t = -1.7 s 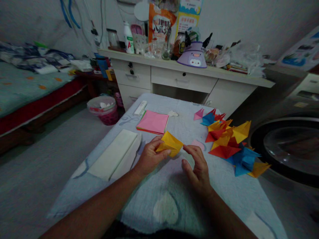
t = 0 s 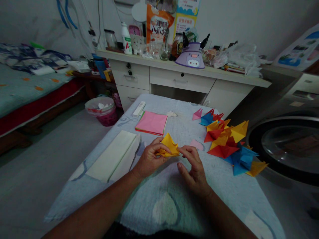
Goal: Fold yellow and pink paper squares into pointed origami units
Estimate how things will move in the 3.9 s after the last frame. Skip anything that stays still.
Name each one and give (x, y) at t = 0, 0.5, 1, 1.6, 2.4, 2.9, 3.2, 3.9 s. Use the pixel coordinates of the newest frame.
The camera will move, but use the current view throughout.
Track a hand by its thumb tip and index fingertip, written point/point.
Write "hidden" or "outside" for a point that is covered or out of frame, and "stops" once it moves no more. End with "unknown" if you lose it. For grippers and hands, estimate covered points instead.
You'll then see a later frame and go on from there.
yellow folded origami paper: (169, 146) (170, 147) (171, 150) (171, 150) (173, 152) (175, 156) stops
left hand: (173, 157)/(171, 155) (173, 160)/(172, 157) (172, 159)/(172, 158) (173, 159)/(171, 159) (178, 160)/(178, 154) (179, 163)/(181, 160) (181, 168)/(182, 164) (178, 165)/(178, 162)
right hand: (180, 164)/(178, 149) (180, 165)/(175, 154) (180, 161)/(180, 155) (179, 160)/(180, 155) (180, 157)/(180, 158) (179, 158)/(180, 159) (185, 154)/(186, 157) (182, 156)/(183, 157)

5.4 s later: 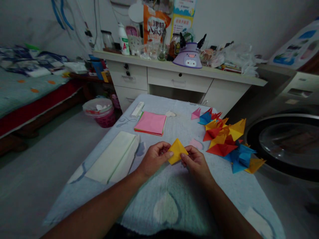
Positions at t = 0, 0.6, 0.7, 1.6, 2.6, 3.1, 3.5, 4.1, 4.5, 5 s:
yellow folded origami paper: (177, 151) (177, 150) (177, 150) (176, 147) (173, 144) (172, 141) (173, 145) (172, 149) stops
left hand: (174, 153)/(172, 150) (170, 156)/(172, 146) (170, 156)/(172, 146) (170, 155)/(175, 153) (167, 153)/(173, 145) (169, 152)/(172, 143) (166, 153)/(172, 143) (166, 153)/(173, 144) (168, 155)/(174, 146) (173, 159)/(174, 152)
right hand: (181, 154)/(182, 155) (181, 153)/(182, 153) (181, 153)/(182, 153) (182, 153)/(186, 146) (183, 156)/(182, 146) (182, 157)/(181, 146) (182, 157)/(181, 146) (181, 160)/(178, 146) (181, 158)/(176, 148) (183, 157)/(177, 155)

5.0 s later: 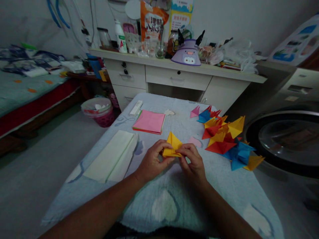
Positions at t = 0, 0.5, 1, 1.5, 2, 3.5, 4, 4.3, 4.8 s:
yellow folded origami paper: (172, 147) (174, 149) (174, 153) (176, 158) (174, 151) (173, 149) (168, 140) stops
left hand: (171, 158)/(173, 150) (171, 157)/(170, 148) (175, 157)/(171, 161) (175, 162)/(170, 166) (172, 156)/(172, 156) (168, 155)/(172, 151) (167, 149)/(169, 147) (167, 148)/(169, 144) (170, 150)/(170, 147)
right hand: (181, 155)/(175, 153) (177, 157)/(183, 140) (176, 155)/(175, 154) (181, 152)/(181, 159) (180, 155)/(183, 149) (180, 157)/(180, 153) (185, 152)/(184, 146) (181, 156)/(178, 144) (179, 158)/(178, 144)

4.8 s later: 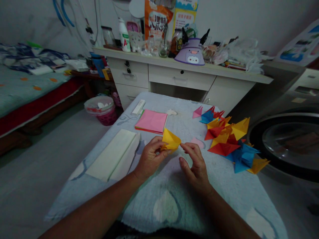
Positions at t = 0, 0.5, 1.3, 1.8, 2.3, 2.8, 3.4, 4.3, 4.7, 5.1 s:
yellow folded origami paper: (170, 140) (171, 142) (170, 143) (172, 145) (175, 148) (177, 153) (177, 159) (172, 151) (173, 147) (176, 156)
left hand: (172, 150)/(173, 148) (171, 148)/(171, 143) (173, 152)/(173, 150) (172, 155)/(172, 149) (173, 156)/(175, 155) (178, 158)/(175, 161) (177, 162)/(174, 165) (170, 146)/(166, 140) (167, 145)/(164, 137) (171, 150)/(174, 147)
right hand: (182, 159)/(181, 144) (182, 158)/(180, 143) (180, 160)/(177, 145) (180, 159)/(176, 151) (179, 157)/(181, 149) (180, 156)/(180, 154) (184, 152)/(182, 154) (180, 158)/(181, 146) (182, 156)/(182, 148) (184, 156)/(178, 151)

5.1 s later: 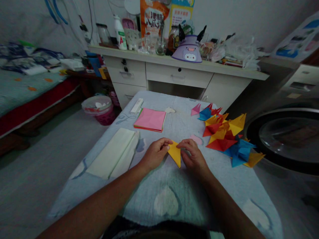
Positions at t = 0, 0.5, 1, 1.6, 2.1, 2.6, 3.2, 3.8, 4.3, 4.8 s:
yellow folded origami paper: (175, 153) (174, 157) (173, 157) (172, 153) (172, 154) (172, 154) (173, 153) (170, 152) (169, 147) (173, 151)
left hand: (170, 147)/(173, 144) (169, 150)/(172, 151) (167, 155)/(171, 153) (166, 151)/(170, 144) (171, 155)/(173, 153) (169, 156)/(172, 154) (171, 153)/(173, 153) (172, 149)/(173, 146) (168, 148)/(168, 141) (170, 147)/(170, 139)
right hand: (183, 152)/(177, 148) (180, 155)/(175, 153) (179, 154)/(175, 153) (177, 149)/(176, 150) (177, 150)/(175, 149) (178, 151)/(178, 150) (178, 153)/(177, 151) (176, 156)/(173, 145) (178, 149)/(179, 145) (181, 149)/(179, 149)

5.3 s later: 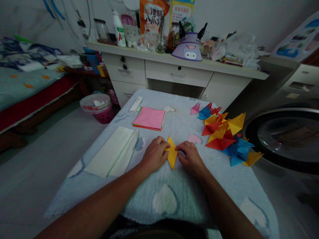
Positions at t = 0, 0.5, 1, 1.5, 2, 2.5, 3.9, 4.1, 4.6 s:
yellow folded origami paper: (171, 153) (172, 153) (171, 153) (172, 153) (172, 153) (172, 152) (173, 151) (175, 151) (178, 152)
left hand: (167, 152)/(171, 148) (169, 150)/(169, 151) (167, 148)/(171, 144) (170, 154)/(172, 151) (170, 155)/(172, 152) (167, 153)/(172, 152) (172, 149)/(170, 135) (169, 148)/(171, 141) (169, 153)/(175, 150)
right hand: (179, 153)/(175, 150) (179, 149)/(176, 149) (178, 149)/(176, 147) (182, 155)/(171, 150) (183, 155)/(171, 143) (178, 150)/(176, 148) (175, 148)/(175, 150) (177, 148)/(180, 145) (180, 147)/(183, 144)

